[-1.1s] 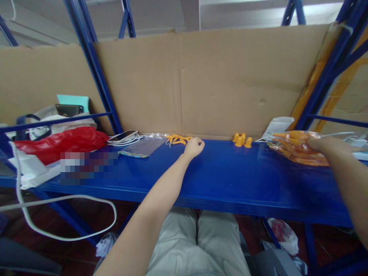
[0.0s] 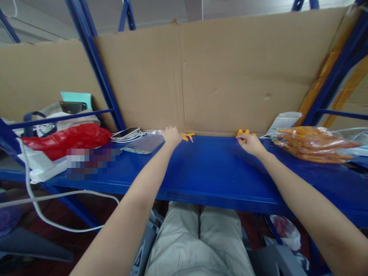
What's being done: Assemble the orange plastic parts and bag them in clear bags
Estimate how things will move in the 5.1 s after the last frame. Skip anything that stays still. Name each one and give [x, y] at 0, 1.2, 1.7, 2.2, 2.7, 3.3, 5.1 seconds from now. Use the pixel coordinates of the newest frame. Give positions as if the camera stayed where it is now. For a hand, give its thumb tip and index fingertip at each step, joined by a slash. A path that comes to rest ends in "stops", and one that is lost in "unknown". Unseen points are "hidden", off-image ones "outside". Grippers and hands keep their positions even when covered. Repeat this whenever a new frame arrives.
left hand: [179, 132]/[176, 132] [151, 134]/[146, 127] [176, 143]/[178, 141] [176, 134]/[178, 135] [191, 135]/[191, 137] [198, 148]/[197, 147] [192, 147]/[191, 147]
right hand: [238, 140]/[233, 139] [238, 141]/[233, 142] [238, 141]/[232, 142] [237, 141]/[231, 142] [238, 143]/[231, 143] [253, 135]/[252, 129] unknown

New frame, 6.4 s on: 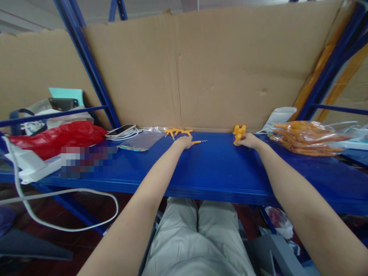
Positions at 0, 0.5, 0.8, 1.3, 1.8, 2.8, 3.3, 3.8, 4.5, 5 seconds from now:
orange T-handle with metal spiral: [193, 143] [197, 141] [198, 141] stops
orange plastic sleeve cap: [238, 141] [228, 140] [223, 142] [221, 141] [215, 138] stops
left hand: [194, 144]/[191, 142] [196, 143]/[195, 141] [198, 145]/[197, 141] stops
right hand: [236, 143]/[238, 143] [229, 143]/[227, 140] [227, 145]/[223, 141] [225, 144]/[220, 139] [216, 136]/[218, 135] [217, 132]/[219, 145] [216, 138]/[216, 141] [216, 133]/[219, 145] [215, 135]/[217, 144] [215, 141]/[216, 139]

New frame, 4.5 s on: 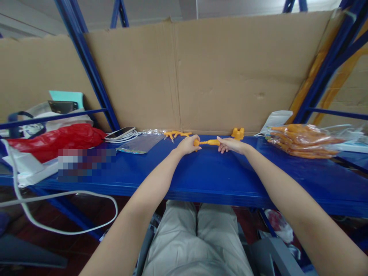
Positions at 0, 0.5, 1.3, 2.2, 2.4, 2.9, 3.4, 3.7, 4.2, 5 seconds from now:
orange T-handle with metal spiral: [199, 143] [199, 143] [199, 142] [200, 142] [201, 142] [203, 142] [206, 141] [206, 141] [198, 141] [200, 145]
left hand: [199, 148]/[198, 142] [199, 148]/[198, 142] [199, 147]/[199, 141] [197, 145]/[200, 141] [199, 146]/[201, 142] [201, 145]/[203, 140] [202, 143]/[205, 138] [202, 142]/[206, 138] [196, 143]/[199, 138] [191, 145]/[190, 138]
right hand: [214, 138]/[215, 146] [214, 143]/[215, 142] [213, 141]/[218, 147] [212, 144]/[213, 139] [210, 147]/[211, 142] [214, 144]/[215, 144] [214, 148]/[215, 150] [211, 154]/[216, 154] [207, 149]/[210, 149] [214, 151]/[210, 144]

